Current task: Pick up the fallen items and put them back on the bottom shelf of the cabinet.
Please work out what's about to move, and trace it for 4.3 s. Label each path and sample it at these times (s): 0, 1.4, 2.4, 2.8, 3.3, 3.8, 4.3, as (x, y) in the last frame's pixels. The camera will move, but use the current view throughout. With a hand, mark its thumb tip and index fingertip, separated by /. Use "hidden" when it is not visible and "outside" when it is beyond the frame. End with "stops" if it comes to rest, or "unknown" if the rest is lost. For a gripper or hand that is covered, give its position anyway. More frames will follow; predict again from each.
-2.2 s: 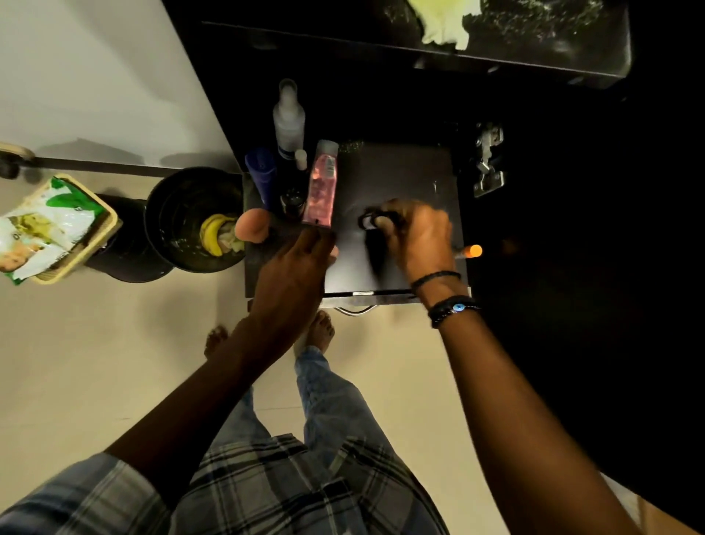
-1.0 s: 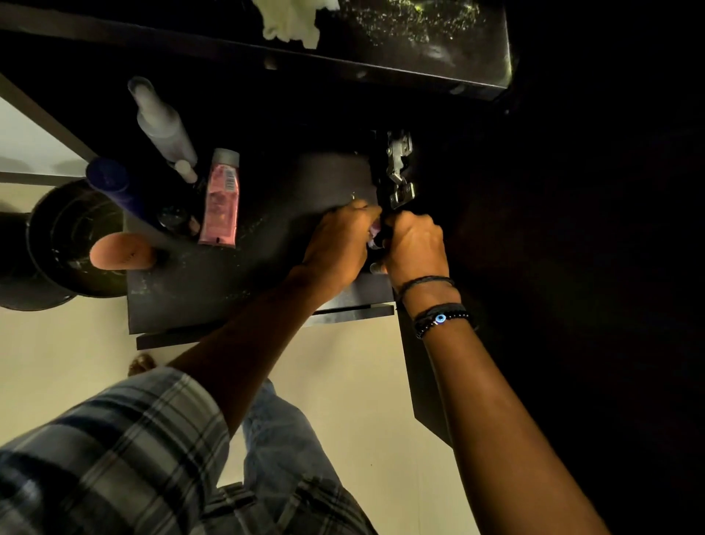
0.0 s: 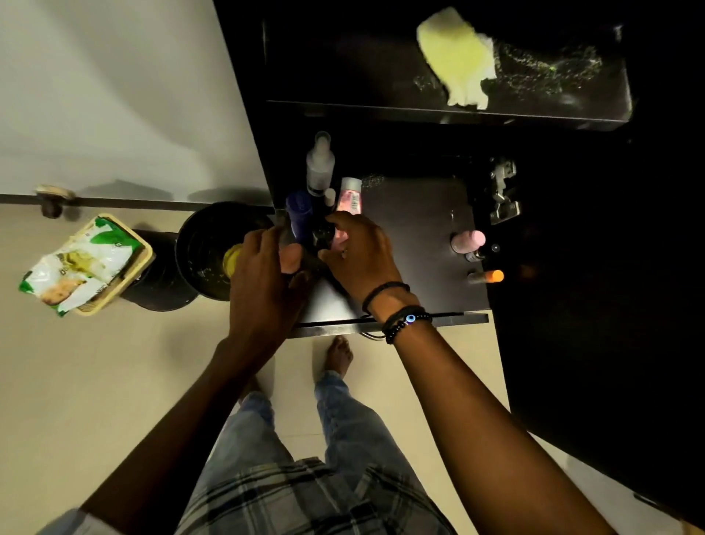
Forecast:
peach oval bottle: (290, 257) (473, 179) stops
dark slim spray bottle: (323, 234) (477, 201) (480, 206) stops
nail polish with white cap: (329, 197) (329, 197) (329, 197) (329, 197) (337, 197) (445, 166) (435, 161)
left hand: (313, 276)/(287, 232) (471, 183)/(473, 183) (353, 207)/(347, 176) (286, 222)/(235, 203) (306, 249)/(282, 221) (366, 217)/(353, 186) (357, 231)/(345, 202)
right hand: (324, 249)/(328, 216) (480, 220)/(482, 196) (395, 206)/(397, 176) (323, 209)/(327, 182) (334, 195)/(339, 206) (451, 175)/(455, 168) (453, 165)/(447, 156)

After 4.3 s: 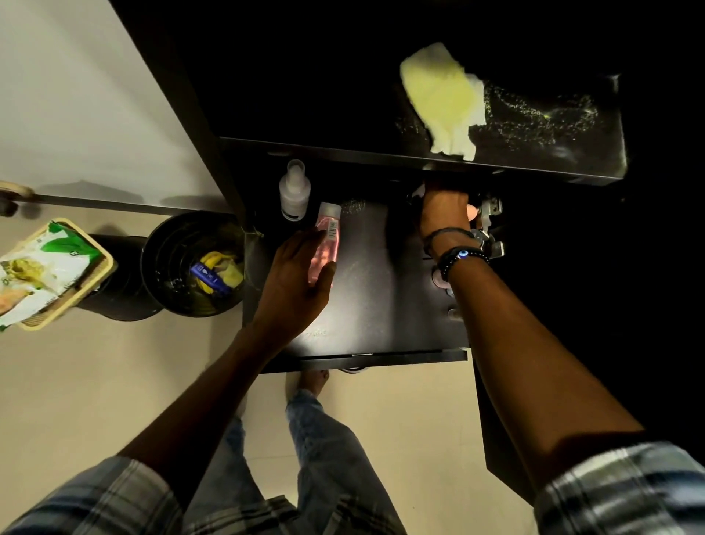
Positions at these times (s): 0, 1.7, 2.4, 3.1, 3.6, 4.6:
blue lotion bottle: (210, 279) (196, 269) (97, 284) (343, 284) (442, 289) (458, 286)
pink tube with pale cap: (325, 243) hidden (262, 250) (317, 246) (335, 221) (411, 248)
left hand: (331, 265)/(320, 231) (153, 288)/(155, 278) (91, 319)/(81, 295) (330, 280)/(305, 252) (353, 255)/(330, 222) (400, 263)/(398, 215)
right hand: (437, 199)/(432, 187) (196, 267)/(206, 264) (108, 267)/(120, 296) (333, 301)/(354, 292) (421, 290)/(435, 291) (437, 288)/(443, 293)

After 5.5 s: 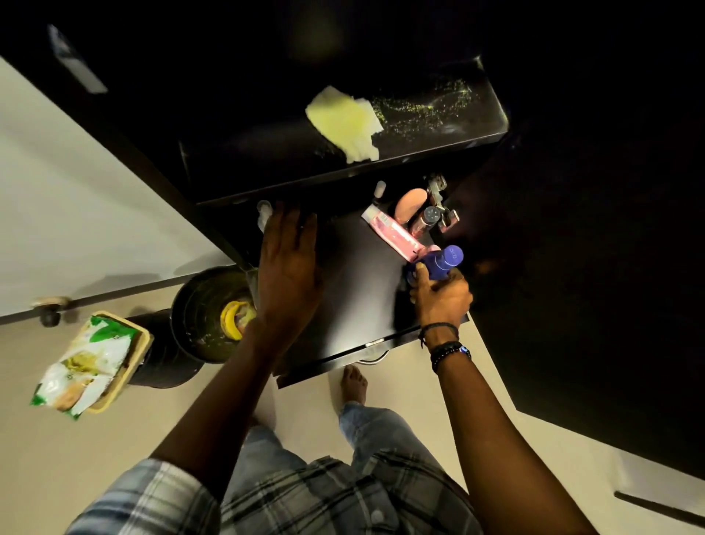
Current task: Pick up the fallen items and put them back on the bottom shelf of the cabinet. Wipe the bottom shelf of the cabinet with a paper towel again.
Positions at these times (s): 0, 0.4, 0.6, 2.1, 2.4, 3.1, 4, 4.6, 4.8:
white spray bottle: (264, 216) (304, 233) (326, 243) (381, 253) stops
yellow-stained paper towel: (345, 122) (345, 122) (345, 122) (327, 114) (330, 275) (344, 217) (311, 245) (328, 221) (281, 273)
left hand: (311, 255)/(307, 211) (285, 236)/(290, 215) (318, 250)/(323, 211) (274, 188)/(282, 165) (317, 134)/(308, 113) (314, 138)/(315, 120) stops
right hand: (415, 265)/(426, 272) (412, 266)/(436, 262) (413, 268)/(437, 261) (341, 124)/(343, 125) (332, 284)/(332, 274) (302, 238)/(327, 214) (270, 268)/(288, 242) (290, 233)/(298, 219) (253, 303)/(265, 272)

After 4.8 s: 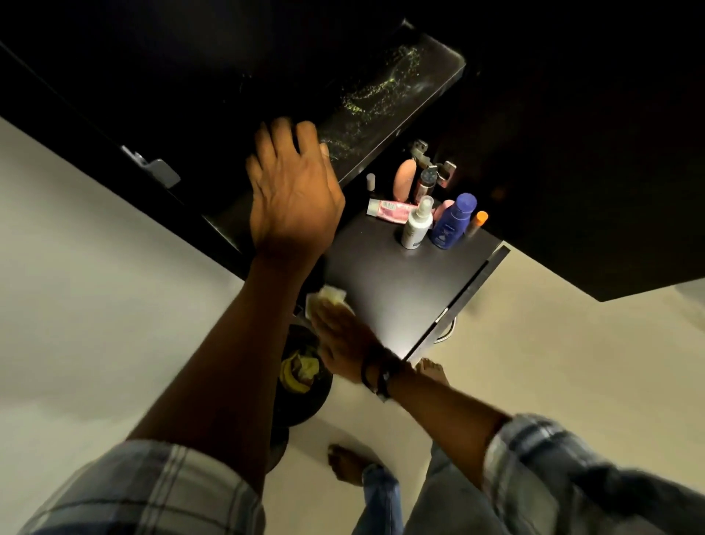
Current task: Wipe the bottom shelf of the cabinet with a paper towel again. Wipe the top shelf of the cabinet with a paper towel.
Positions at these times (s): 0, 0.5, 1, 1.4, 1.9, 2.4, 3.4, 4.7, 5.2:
yellow-stained paper towel: (327, 300) (405, 294) (452, 270) (358, 231) (347, 256) (326, 292) (415, 311) (413, 54) (355, 68)
right hand: (320, 338)/(313, 307) (380, 336)/(389, 297) (422, 297)/(440, 270) (344, 267)/(347, 242) (347, 287)/(334, 264) (319, 336)/(309, 309) (419, 353)/(403, 323) (402, 76)/(388, 86) (349, 104)/(341, 88)

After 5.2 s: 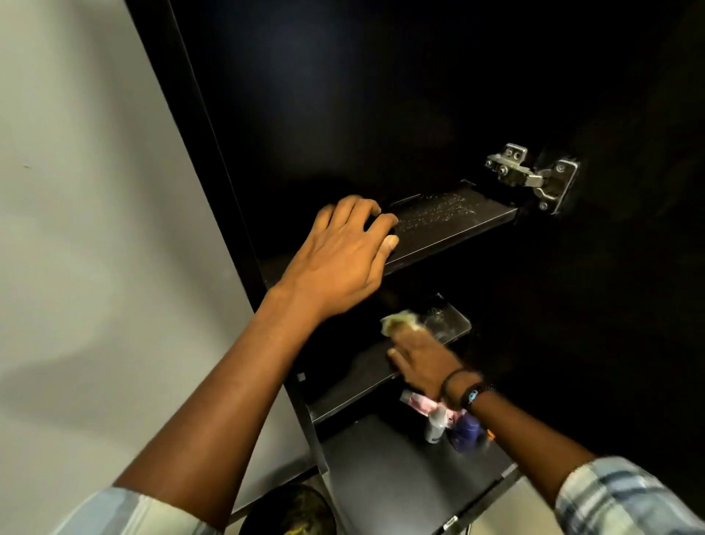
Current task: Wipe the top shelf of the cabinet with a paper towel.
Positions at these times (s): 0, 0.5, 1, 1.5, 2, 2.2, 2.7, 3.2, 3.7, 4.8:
yellow-stained paper towel: (401, 323) (321, 374) (340, 370) (414, 326) (435, 299) (441, 298) (428, 314) (424, 309) (399, 339) (453, 275)
right hand: (392, 343)/(392, 327) (320, 411)/(310, 388) (336, 408)/(330, 375) (404, 350)/(405, 325) (429, 309)/(438, 313) (427, 313)/(438, 308) (423, 307)/(433, 304) (408, 323)/(414, 325) (393, 366)/(380, 345) (464, 263)/(470, 241)

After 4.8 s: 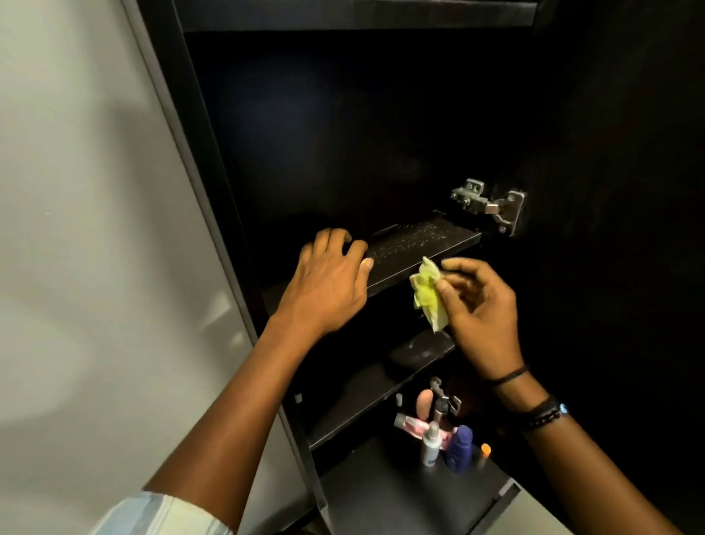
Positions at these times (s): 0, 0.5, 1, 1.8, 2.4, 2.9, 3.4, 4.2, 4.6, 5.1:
yellow-stained paper towel: (428, 293) (400, 248) (386, 255) (408, 221) (402, 219) (407, 220) (353, 243) (379, 232) (342, 215) outside
left hand: (368, 260)/(362, 246) (366, 259)/(361, 244) (362, 258)/(360, 241) (315, 242)/(321, 218) (290, 176)/(280, 166) (283, 162)/(270, 149) (299, 196)/(312, 201) (296, 226)/(309, 226) (311, 193)/(306, 168) outside
right hand: (437, 283)/(440, 263) (414, 243)/(405, 231) (405, 262)/(393, 260) (410, 224)/(412, 238) (402, 226)/(400, 231) (405, 227)/(409, 233) (362, 265)/(347, 245) (390, 242)/(390, 230) (354, 217)/(333, 207) outside

